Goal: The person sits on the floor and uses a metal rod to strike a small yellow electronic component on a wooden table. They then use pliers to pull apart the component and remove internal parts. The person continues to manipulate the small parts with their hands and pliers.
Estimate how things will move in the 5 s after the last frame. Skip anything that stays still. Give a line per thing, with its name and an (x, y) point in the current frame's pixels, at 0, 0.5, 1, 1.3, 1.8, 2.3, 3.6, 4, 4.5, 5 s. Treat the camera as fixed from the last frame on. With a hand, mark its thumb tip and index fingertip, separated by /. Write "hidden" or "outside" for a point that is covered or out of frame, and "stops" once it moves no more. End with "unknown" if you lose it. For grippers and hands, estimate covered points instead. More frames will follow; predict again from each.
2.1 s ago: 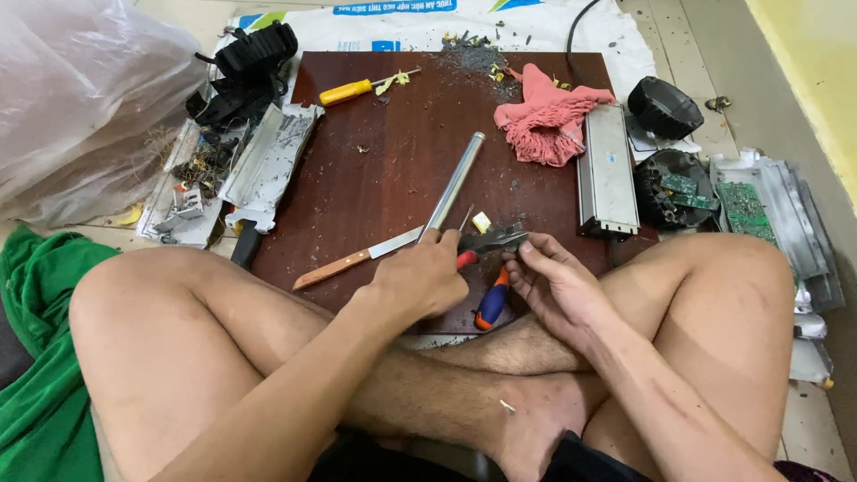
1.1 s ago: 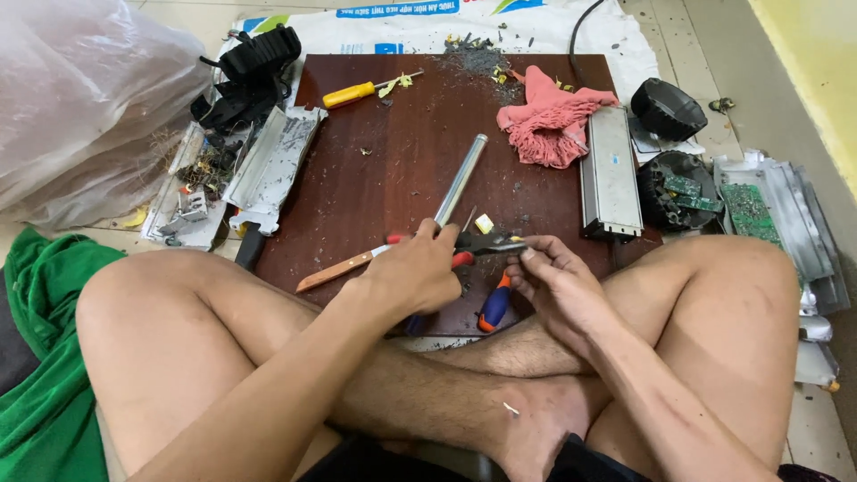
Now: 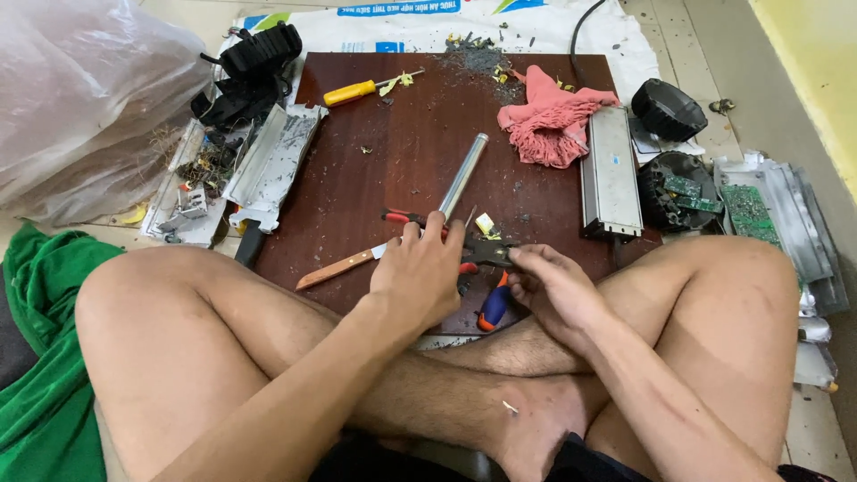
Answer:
red and black pliers: (463, 249) (460, 250) (464, 259) (468, 264) (484, 244) (522, 245) (505, 243) (483, 246) (472, 254) (444, 261)
small yellow-taped electronic component: (509, 253) (511, 255) (508, 260) (508, 261) (512, 203) (553, 204) (525, 215) (511, 219) (534, 242) (515, 251)
left hand: (440, 286)/(450, 226) (436, 276)/(449, 232) (445, 292)/(450, 241) (451, 294)/(451, 254) (478, 266)/(458, 248) (510, 274)/(499, 254) (498, 274)/(489, 273) (471, 277)/(456, 257) (473, 274)/(464, 283) (436, 276)/(422, 261)
right hand: (517, 250)/(516, 254) (528, 253)/(520, 251) (522, 255)/(521, 261) (521, 252)/(523, 260) (502, 328)/(477, 279) (463, 329)/(457, 297) (442, 361)/(427, 330) (514, 279)/(500, 257) (540, 245)/(537, 232) (517, 251)/(518, 245)

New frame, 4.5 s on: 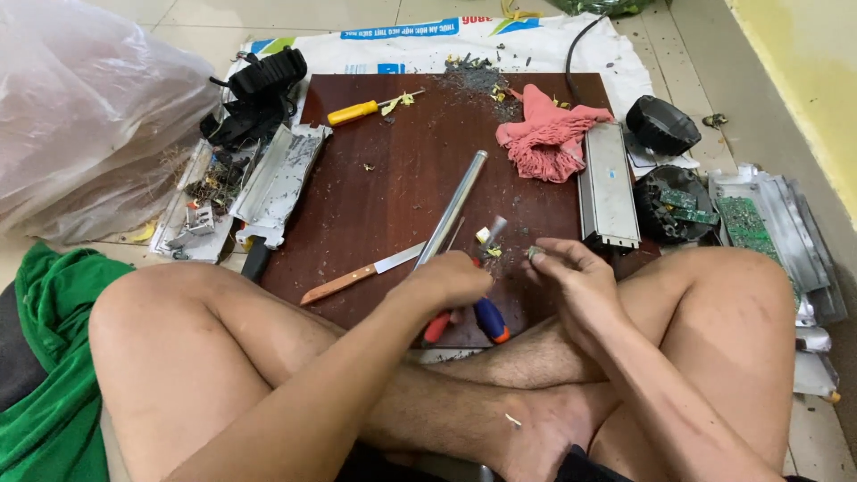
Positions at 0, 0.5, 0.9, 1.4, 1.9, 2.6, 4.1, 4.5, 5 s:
red and black pliers: (473, 265) (447, 272) (449, 294) (449, 287) stops
shiny metal rod: (438, 237) (438, 237) (438, 237) (440, 234) (465, 257) (487, 282) (559, 195) (591, 170) (575, 184)
small yellow-taped electronic component: (534, 253) (516, 262) (518, 253) (581, 212) (528, 237) (535, 237) hidden hidden hidden
left hand: (474, 285)/(466, 294) (438, 287)/(424, 273) (447, 273)/(419, 252) (431, 269)/(405, 254) (461, 298)/(424, 308) (486, 336)/(448, 346) (515, 261)/(487, 241) (552, 246)/(526, 229) (536, 260)/(513, 238)
right hand: (540, 256)/(537, 243) (518, 262)/(519, 256) (518, 254)/(522, 245) (577, 209)/(590, 196) (535, 249)/(545, 225) (564, 242)/(567, 228) (676, 162)/(671, 177) (653, 206)/(664, 203) (655, 163)/(661, 163)

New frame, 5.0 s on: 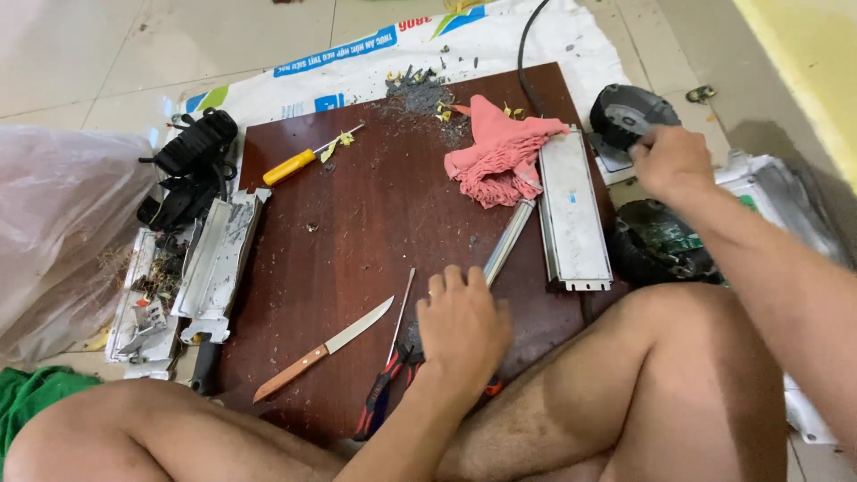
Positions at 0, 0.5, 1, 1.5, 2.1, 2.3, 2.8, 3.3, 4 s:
red and black pliers: (400, 361) (400, 361) (400, 361) (406, 349) (414, 334) (416, 329) (379, 345) (383, 354) (383, 354)
shiny metal rod: (489, 274) (370, 310) (288, 326) (284, 427) stops
small yellow-taped electronic component: hidden (482, 279) (467, 310) (455, 326) (459, 333) (473, 310) (496, 299) (504, 298) (492, 307)
blue and orange screwdriver: (452, 377) (452, 377) (452, 377) (452, 377) (452, 377) (452, 377) (452, 377) (422, 369) hidden
left hand: (500, 307)/(473, 284) (418, 312)/(397, 317) (353, 313)/(332, 301) (437, 344)/(437, 325) (440, 339)/(441, 332) (433, 333)/(433, 334) (364, 327)/(356, 319) (456, 354)/(431, 324) (478, 365)/(476, 351)
right hand: (635, 155)/(643, 152) (496, 287)/(484, 274) (482, 319)/(470, 304) (477, 327)/(466, 317) (477, 324)/(471, 326) (489, 309)/(478, 310) (501, 297)/(492, 301) (513, 297)/(497, 302) (498, 304)/(488, 310)

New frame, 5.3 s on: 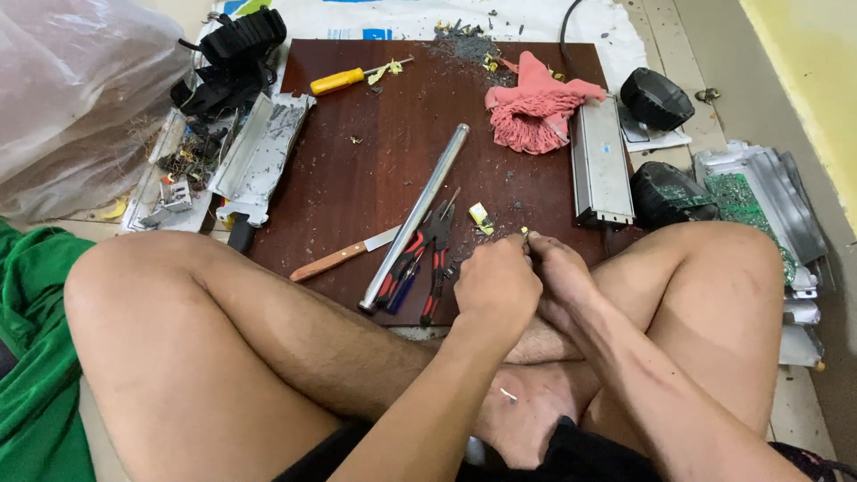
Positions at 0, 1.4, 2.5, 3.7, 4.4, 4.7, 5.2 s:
red and black pliers: (428, 250) (428, 250) (431, 237) (454, 248) (457, 258) (455, 258) (446, 270)
small yellow-taped electronic component: (525, 234) (528, 230) (520, 230) (515, 224) (512, 227) (512, 232) (504, 240)
blue and orange screwdriver: hidden (502, 245) (455, 306) stops
left hand: (526, 258)/(522, 252) (515, 249)/(512, 239) (460, 257)/(445, 261) (440, 265)/(437, 252) (461, 275)/(439, 270) (465, 279)/(440, 279) (450, 286)/(429, 291)
right hand: (531, 234)/(519, 240) (536, 230)/(525, 231) (530, 230)/(526, 229) (527, 227)/(520, 217) (524, 229)/(516, 226) (525, 227)/(523, 231) (514, 237)/(511, 240)

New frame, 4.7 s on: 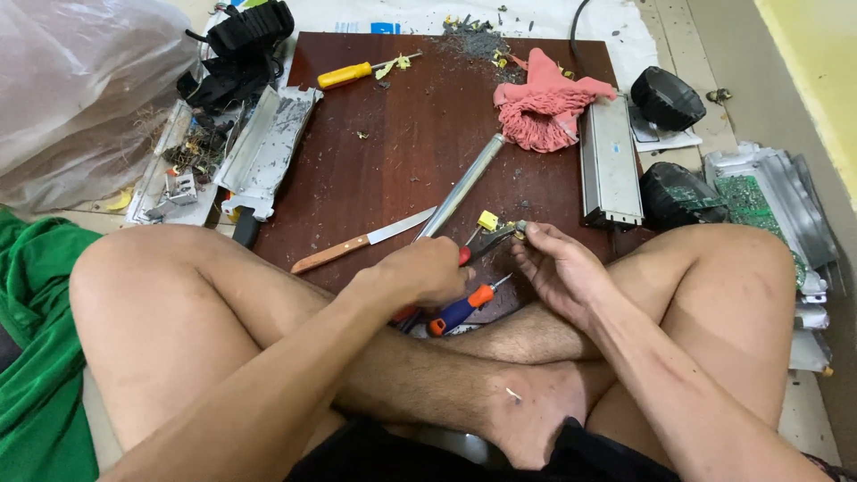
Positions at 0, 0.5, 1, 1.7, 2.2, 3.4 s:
red and black pliers: (463, 256) (453, 268) (450, 268) (465, 243) (483, 251) (496, 244)
small yellow-taped electronic component: (520, 230) (511, 239) (507, 241) (512, 223) (514, 231) (519, 201)
left hand: (472, 277)/(446, 276) (456, 283)/(435, 288) (447, 282)/(429, 280) (452, 262)/(444, 251) (481, 284)/(461, 255) (507, 250)/(494, 254)
right hand: (534, 226)/(531, 229) (522, 235)/(518, 238) (517, 237)/(512, 243) (530, 227)/(521, 220) (524, 234)/(516, 228) (482, 303)/(464, 277)

